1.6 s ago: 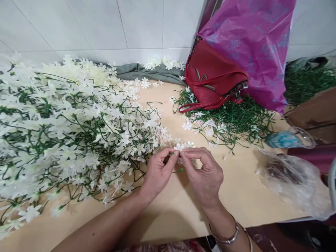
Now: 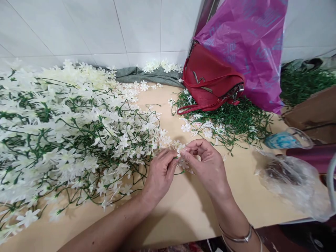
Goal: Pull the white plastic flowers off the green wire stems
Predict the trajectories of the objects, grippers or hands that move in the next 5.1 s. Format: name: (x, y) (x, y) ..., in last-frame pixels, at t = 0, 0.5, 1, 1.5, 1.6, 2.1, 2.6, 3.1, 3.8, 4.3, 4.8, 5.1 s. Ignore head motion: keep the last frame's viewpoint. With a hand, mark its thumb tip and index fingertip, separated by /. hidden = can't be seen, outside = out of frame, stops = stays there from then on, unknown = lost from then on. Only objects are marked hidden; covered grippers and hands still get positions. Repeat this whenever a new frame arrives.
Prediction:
green wire stem with white flowers: (177, 158) (177, 158) (178, 158) (176, 157) (176, 157) (173, 155) (173, 157) (175, 158) (173, 155) (178, 161) (181, 164) (181, 165)
left hand: (177, 157)/(183, 160) (174, 155)/(179, 156) (177, 157)/(184, 158) (175, 155)/(177, 151) (175, 155)/(177, 153) (171, 149)/(171, 153) (171, 151)/(171, 153) (175, 154)/(177, 154) (168, 151)/(173, 156) (178, 157)/(181, 164) (180, 160)/(180, 169) (183, 162)/(179, 172)
right hand: (183, 151)/(188, 150) (180, 152)/(185, 151) (181, 152)/(182, 152) (180, 153)/(182, 154) (180, 153)/(181, 156) (184, 151)/(181, 154) (178, 156)/(181, 160) (179, 154)/(183, 149) (183, 151)/(185, 153) (186, 154)/(187, 155) (185, 157)/(187, 160) (184, 158)/(186, 161)

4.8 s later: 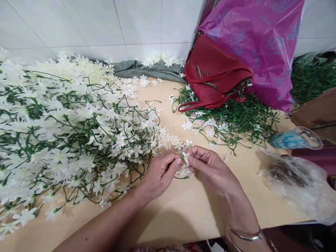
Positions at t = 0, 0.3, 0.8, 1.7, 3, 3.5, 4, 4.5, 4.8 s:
green wire stem with white flowers: (181, 164) (182, 165) (179, 163) (180, 162) (166, 155) (166, 155) (171, 156) (172, 153) (167, 151)
left hand: (180, 160)/(180, 169) (183, 162)/(179, 172) (182, 160)/(179, 172) (180, 160)/(175, 172) (168, 153)/(171, 165) (172, 152)/(177, 147) (173, 156)/(175, 143) (173, 152)/(171, 152) (171, 150)/(172, 150)
right hand: (186, 157)/(187, 160) (185, 158)/(186, 161) (182, 156)/(183, 159) (183, 157)/(185, 162) (198, 133)/(193, 136) (193, 140)/(194, 140) (179, 147)/(181, 151) (176, 153)/(177, 151) (195, 135)/(195, 136)

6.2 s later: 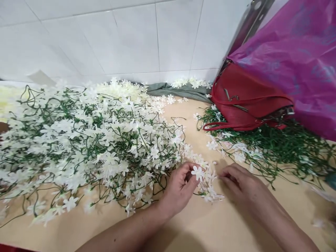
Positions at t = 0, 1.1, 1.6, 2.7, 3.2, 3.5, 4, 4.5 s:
right hand: (225, 176)/(224, 181) (221, 165)/(220, 163) (211, 168)/(205, 168) (211, 168)/(209, 169) (206, 173)/(210, 178) (206, 172)/(211, 176) stops

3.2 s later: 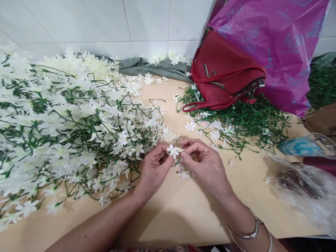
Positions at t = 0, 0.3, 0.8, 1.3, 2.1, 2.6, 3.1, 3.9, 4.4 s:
green wire stem with white flowers: (173, 153) (174, 153) (171, 152) (173, 152) (175, 152) (172, 153) (173, 155) (168, 148) (167, 151)
white plastic flower: (180, 150) (182, 148) (181, 148) (182, 147) (182, 146) (182, 150) (184, 150) (192, 144) (186, 164)
left hand: (178, 153)/(175, 156) (180, 154)/(177, 154) (177, 153)/(175, 153) (179, 153)/(176, 155) (179, 153)/(177, 152) (180, 154)/(178, 156) (179, 155)/(182, 154) (175, 151)/(176, 155) (170, 149)/(175, 150)
right hand: (180, 153)/(184, 157) (181, 153)/(185, 156) (182, 151)/(184, 156) (180, 151)/(183, 154) (184, 150)/(184, 154) (183, 151)/(188, 149) (187, 153)/(187, 156) (192, 144)/(192, 144) (186, 162)/(185, 163)

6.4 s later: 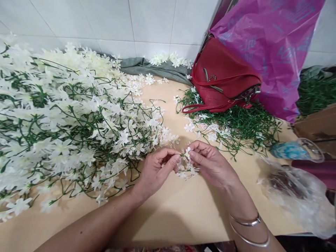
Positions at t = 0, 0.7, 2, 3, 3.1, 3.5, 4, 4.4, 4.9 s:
green wire stem with white flowers: (180, 158) (178, 160) (179, 158) (179, 163) (179, 162) (179, 161) (180, 159) (179, 150) hidden
white plastic flower: (187, 153) (182, 154) (185, 154) (183, 158) (183, 158) (182, 158) (183, 155) (179, 146) hidden
left hand: (179, 157)/(181, 159) (178, 156)/(179, 162) (177, 153)/(178, 159) (178, 157)/(178, 163) (178, 157)/(178, 164) (178, 157)/(178, 166) (178, 155)/(179, 163) (175, 153)/(177, 152) (157, 161)/(157, 145)
right hand: (188, 153)/(189, 153) (181, 153)/(185, 156) (186, 153)/(188, 155) (182, 155)/(186, 159) (182, 156)/(186, 160) (180, 155)/(185, 161) (183, 154)/(186, 156) (191, 143)/(192, 148) (185, 146)/(187, 152)

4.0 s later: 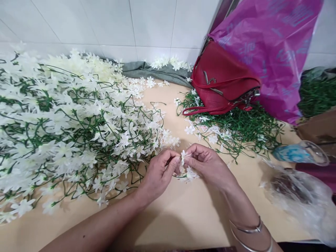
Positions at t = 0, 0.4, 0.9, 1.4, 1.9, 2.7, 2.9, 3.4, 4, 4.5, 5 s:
green wire stem with white flowers: (180, 162) (179, 152) hidden hidden hidden hidden hidden hidden hidden hidden hidden
white plastic flower: (183, 157) (179, 149) hidden hidden hidden hidden hidden hidden hidden hidden hidden
short white flower sprig: hidden hidden hidden (157, 111) (157, 111) (154, 108) (173, 133) (206, 147) (193, 163) (188, 168) (188, 174)
left hand: (178, 157)/(179, 166) (175, 155)/(177, 155) (156, 163)/(157, 148) (159, 135)/(157, 115) (148, 128)/(142, 108) (156, 130)/(147, 108) (165, 141)/(166, 120) (179, 157)/(184, 145) (181, 154)/(181, 155) (177, 156)/(176, 145) (183, 163)/(180, 156)
right hand: (183, 156)/(186, 159) (191, 146)/(192, 150) (185, 149)/(187, 154) (166, 151)/(168, 133) (176, 135)/(178, 123) (159, 127)/(154, 124) (179, 153)/(169, 145) (204, 153)/(203, 150) (196, 161)/(199, 161) (216, 165)/(216, 165) (214, 180)/(208, 177)

